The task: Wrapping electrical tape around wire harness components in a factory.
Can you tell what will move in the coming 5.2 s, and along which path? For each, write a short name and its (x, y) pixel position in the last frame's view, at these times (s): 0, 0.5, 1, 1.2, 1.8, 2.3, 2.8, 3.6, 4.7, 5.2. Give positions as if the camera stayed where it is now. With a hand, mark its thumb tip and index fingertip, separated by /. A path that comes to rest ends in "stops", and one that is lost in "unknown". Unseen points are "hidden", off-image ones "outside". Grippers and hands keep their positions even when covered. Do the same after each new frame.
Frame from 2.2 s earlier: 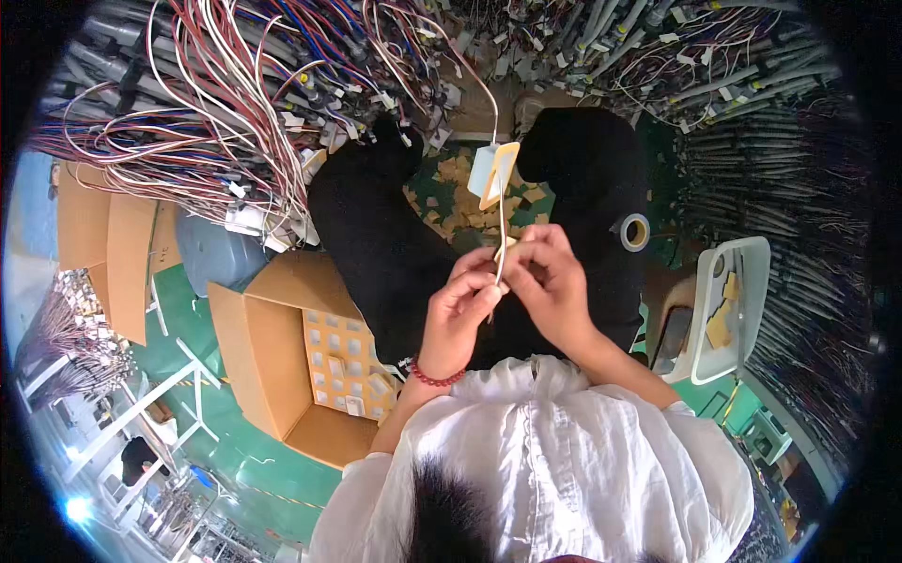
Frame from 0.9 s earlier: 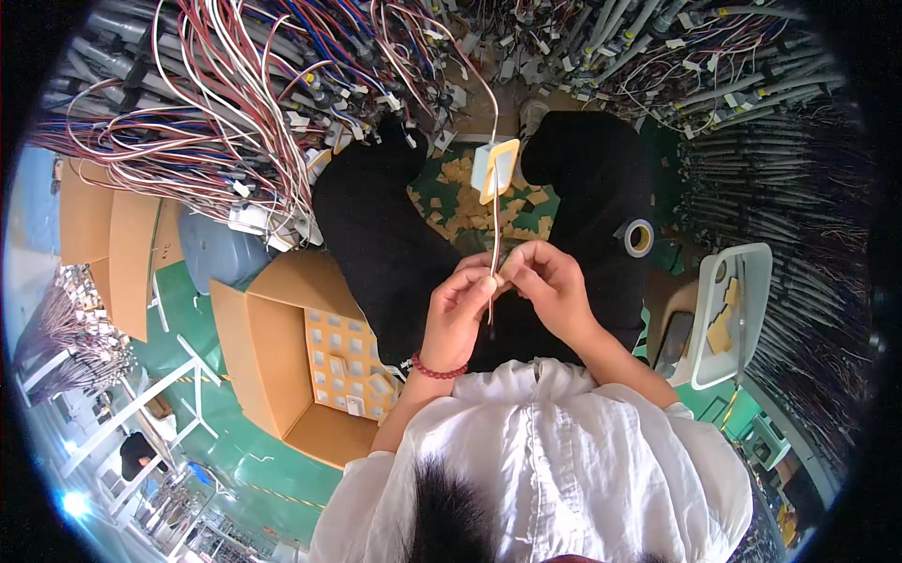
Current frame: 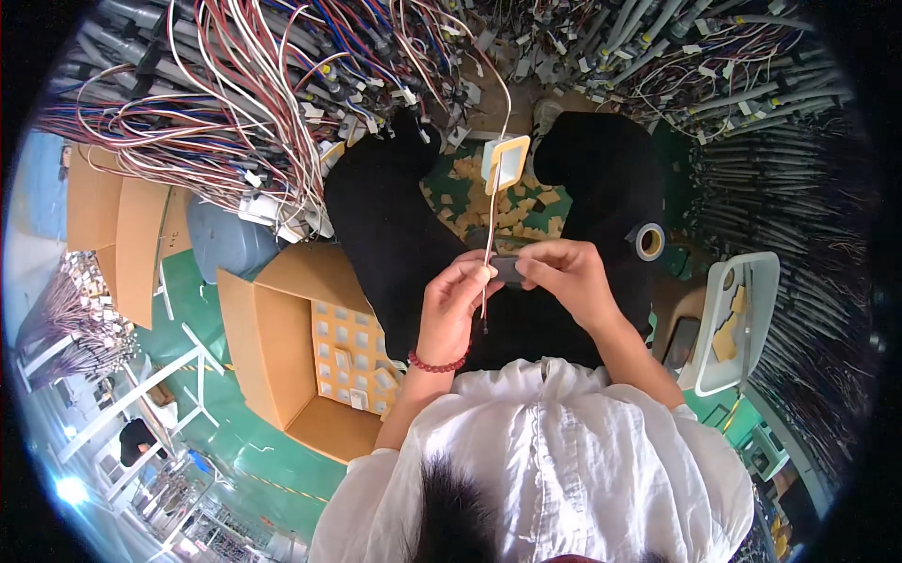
white plastic housing with yellow rim: (505, 163) (501, 163) (505, 161) (508, 165) (520, 168) (506, 171) (491, 196) (489, 306) (512, 329) (512, 311)
red and white wire pair: (509, 106) (506, 106) (508, 104) (518, 106) (524, 109) (508, 109) (492, 122) (536, 141) (592, 139) (569, 141)
dark gray foam pad: (506, 267) (494, 246) (497, 253) (500, 257) (514, 270) (519, 271) (525, 295) hidden (517, 336) (521, 298)
left hand: (480, 274)/(492, 272) (489, 276)/(497, 272) (489, 275)/(497, 275) (493, 279)/(499, 280) (509, 293)/(513, 294) (523, 292)/(516, 289) (430, 200)/(412, 163) (495, 307)/(460, 227) (524, 322)/(494, 243) (522, 329)/(484, 243)
right hand: (521, 269)/(516, 261) (513, 241)/(508, 246) (514, 248)/(509, 251) (525, 259)/(506, 250) (533, 263)/(500, 251) (526, 263)/(510, 261) (526, 281)/(508, 288) (565, 271)/(551, 257) (517, 298)/(515, 285) (530, 309)/(516, 286)

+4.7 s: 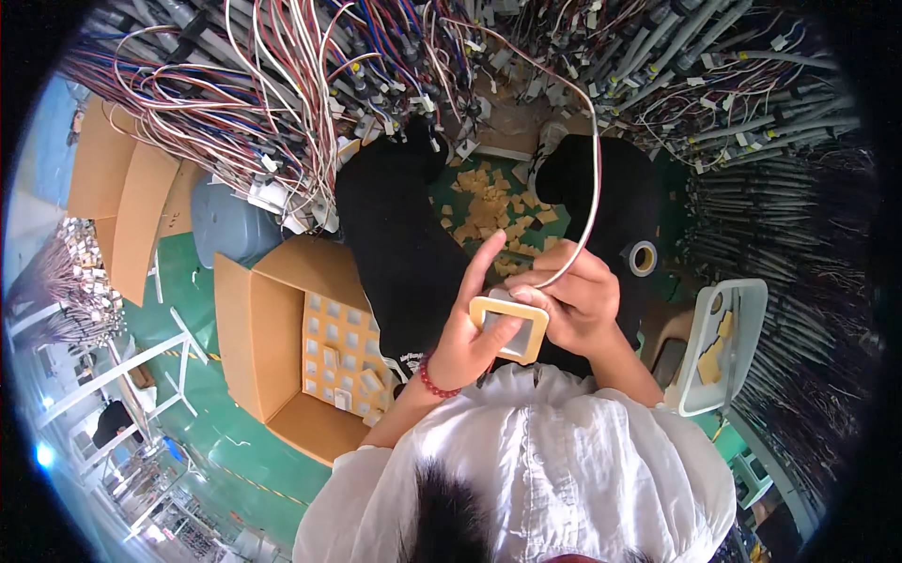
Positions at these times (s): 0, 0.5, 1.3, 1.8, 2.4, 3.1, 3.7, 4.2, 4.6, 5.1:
white plastic housing with yellow rim: (509, 328) (509, 311) (504, 300) (504, 300) (501, 288) (496, 268) (495, 267) (522, 286) (510, 294) (503, 330)
red and white wire pair: (596, 155) (575, 156) (593, 140) (577, 135) (551, 120) (539, 114) (546, 111) (546, 131) (541, 139) (562, 157)
dark gray foam pad: (513, 335) (519, 299) (517, 283) (519, 287) (493, 250) (477, 249) (484, 248) hidden hidden hidden
gray electrical tape roll: (641, 258) (641, 258) (641, 258) (641, 258) (641, 258) (641, 258) (641, 258) (588, 292) (545, 321) (543, 300)
left hand: (520, 322)/(497, 246) (517, 331)/(488, 243) (524, 301)/(485, 237) (512, 310)/(485, 234) (481, 273)/(504, 238) (448, 244)/(490, 228) (456, 235)/(499, 232) (540, 304)/(537, 279) (525, 299)/(520, 293) (514, 344)/(487, 217)
right hand: (516, 297)/(516, 284) (527, 309)/(516, 287) (524, 297)/(528, 276) (531, 300)/(524, 280) (561, 275)/(554, 271) (502, 318)/(487, 322) (505, 337)/(499, 320) (574, 324)/(585, 266) (540, 360)/(535, 293) (548, 333)/(525, 282)

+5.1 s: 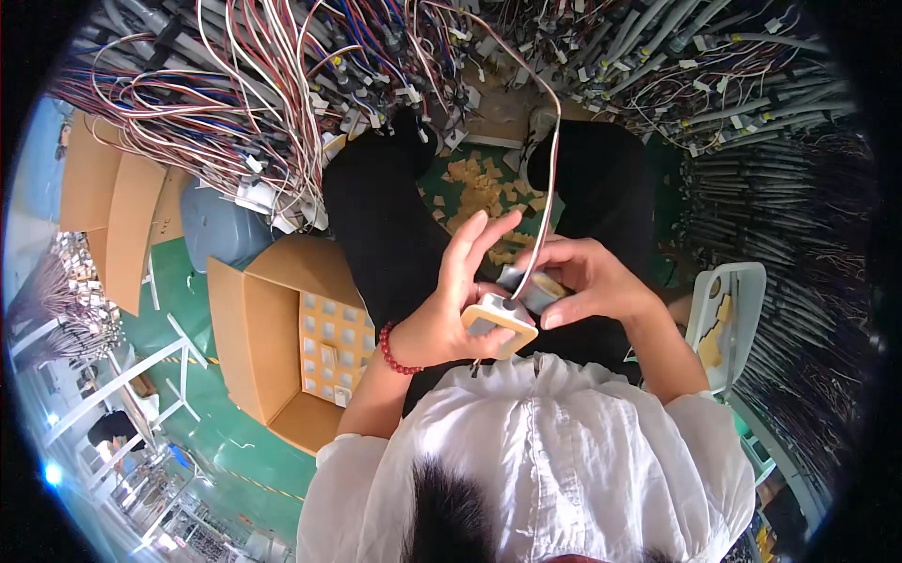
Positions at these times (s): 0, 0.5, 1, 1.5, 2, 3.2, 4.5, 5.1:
white plastic housing with yellow rim: (499, 324) (493, 340) (489, 322) (480, 346) (493, 315) (482, 323) stops
red and white wire pair: (555, 144) (559, 155) (562, 148) (559, 155) (564, 160) (558, 159) (544, 160) (521, 162)
gray electrical tape roll: (540, 291) (539, 317) (539, 306) (537, 321) (558, 331) (529, 290) (510, 283) (473, 275)
left hand: (511, 338)/(479, 208) (499, 344)/(496, 212) (500, 326)/(505, 252) (484, 335)/(486, 309) (480, 300)/(475, 283) (475, 306)/(460, 306) (457, 310)/(446, 315) (459, 314)/(452, 319)
right hand: (545, 325)/(520, 274) (554, 361)/(511, 308) (549, 345)/(506, 307) (550, 356)/(516, 303) (574, 364)/(532, 317) (540, 329)/(506, 268) (527, 325)/(501, 257) (555, 260)/(526, 307)

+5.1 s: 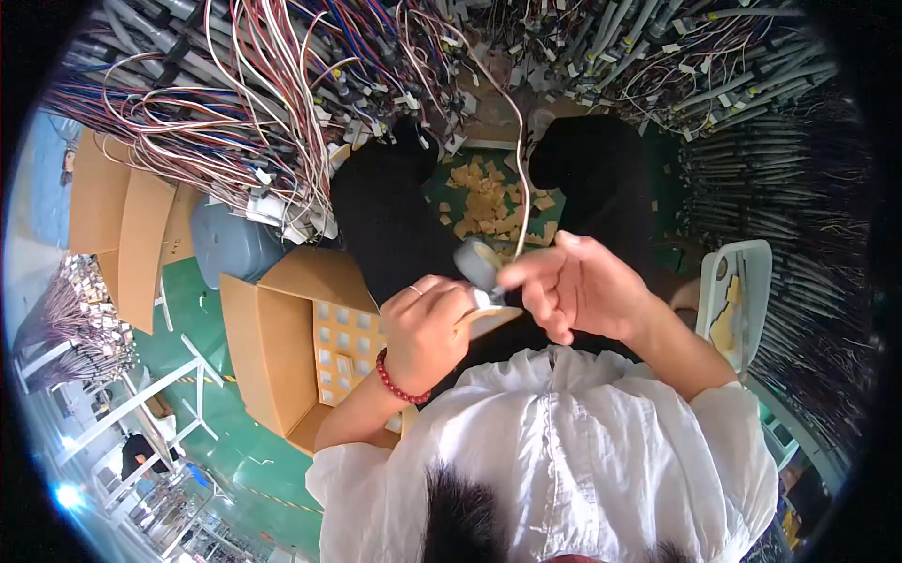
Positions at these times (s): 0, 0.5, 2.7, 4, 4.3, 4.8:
white plastic housing with yellow rim: (486, 312) (472, 333) hidden hidden hidden hidden
red and white wire pair: (519, 155) (543, 157) hidden hidden hidden hidden
gray electrical tape roll: (479, 263) (532, 298) hidden (638, 217) stops
red and white wire pair: hidden hidden hidden (370, 150) (394, 185) (395, 192)
left hand: (470, 306)/(462, 310) (481, 316)/(459, 319) (510, 236)/(486, 177) (289, 175)/(275, 162) (393, 205)/(381, 186) (377, 324)/(391, 328)
right hand: (557, 244)/(534, 292) (541, 326)/(508, 295) (618, 221)/(614, 216) (404, 75)/(391, 91) (404, 88)/(378, 101) (440, 62)/(406, 74)

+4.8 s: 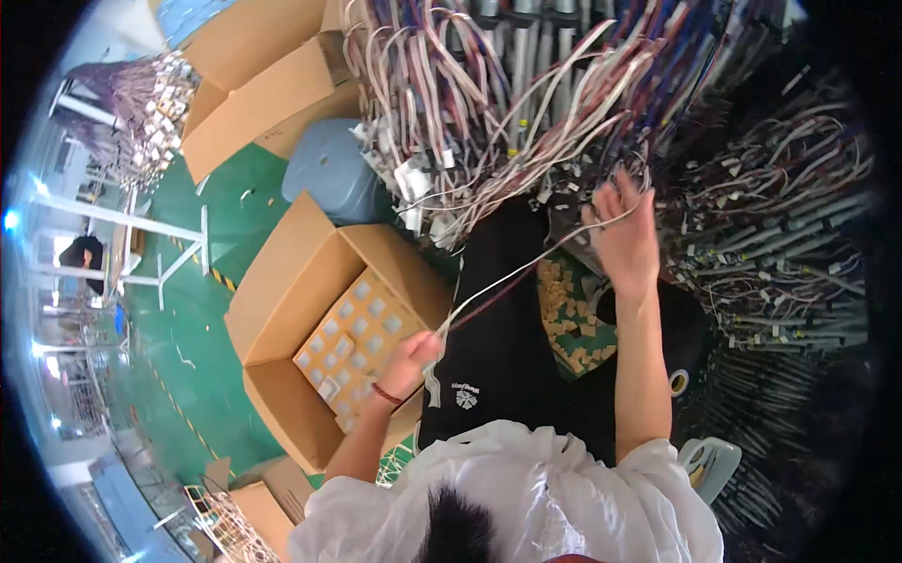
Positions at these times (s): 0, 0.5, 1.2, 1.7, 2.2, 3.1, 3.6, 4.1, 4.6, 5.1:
red and white wire pair: (543, 256) (670, 291) (674, 293) (667, 287) (654, 282) (739, 318) (741, 299) (735, 298) (686, 277) (679, 286)
white plastic housing with yellow rim: hidden (336, 346) (336, 346) (360, 350) (409, 340) (596, 368) (588, 370) (582, 380) (578, 364) (597, 352)
left hand: (437, 340)/(441, 350) (534, 339)/(541, 354) (369, 320)/(374, 322) (358, 340)/(362, 345) (424, 326)/(430, 306) (589, 394)/(593, 348) (576, 392)/(595, 358) (575, 387)/(571, 356) (571, 360)/(571, 344) (558, 361)/(559, 354)
right hand: (644, 197)/(613, 183) (541, 337)/(531, 331) (541, 329)/(537, 326) (581, 323)/(581, 327) (554, 312)/(555, 310) (616, 375)/(625, 367) (607, 380)/(613, 375) (600, 386)/(603, 376) (600, 340)/(571, 336) (576, 381)/(604, 321)

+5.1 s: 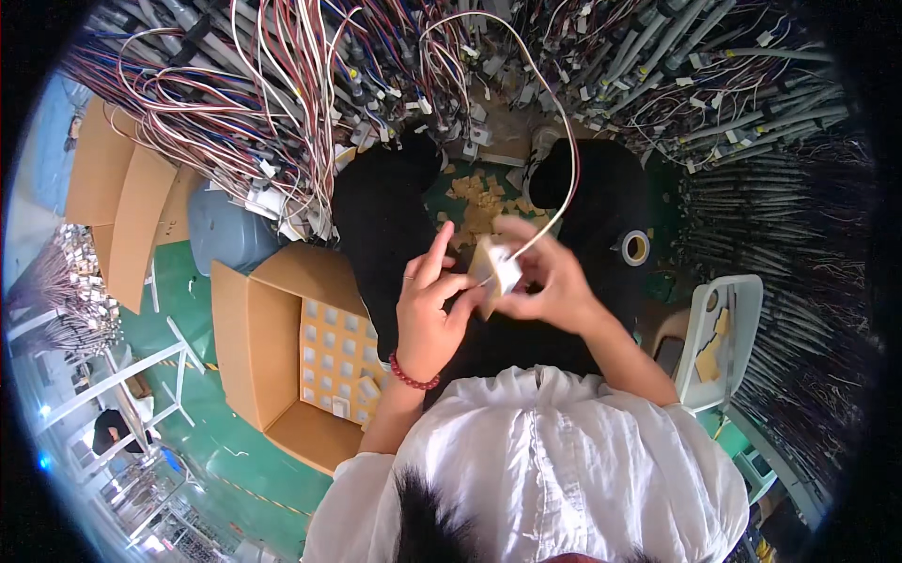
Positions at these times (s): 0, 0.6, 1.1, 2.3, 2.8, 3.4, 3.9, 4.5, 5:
red and white wire pair: (571, 141) (528, 128) (541, 135) (549, 144) (562, 144) (512, 148) (524, 139) (520, 153) (510, 135)
white plastic housing with yellow rim: (495, 272) (518, 214) (535, 211) (547, 222) (562, 223) (515, 218) (510, 214) (527, 225) (502, 202)
left hand: (474, 295)/(470, 287) (487, 300)/(502, 296) (484, 302)/(498, 291) (427, 283)/(511, 255) (479, 309)/(504, 264) (435, 336)/(465, 287) (444, 341)/(478, 295) (477, 294)/(476, 291) (476, 279)/(480, 285)
right hand: (498, 309)/(502, 225) (509, 270)/(499, 278) (511, 280)/(501, 272) (502, 288)/(499, 283) (498, 291)/(501, 271) (497, 286)/(480, 274) (510, 291)/(500, 281) (500, 313)/(515, 302) (733, 300)/(733, 290)

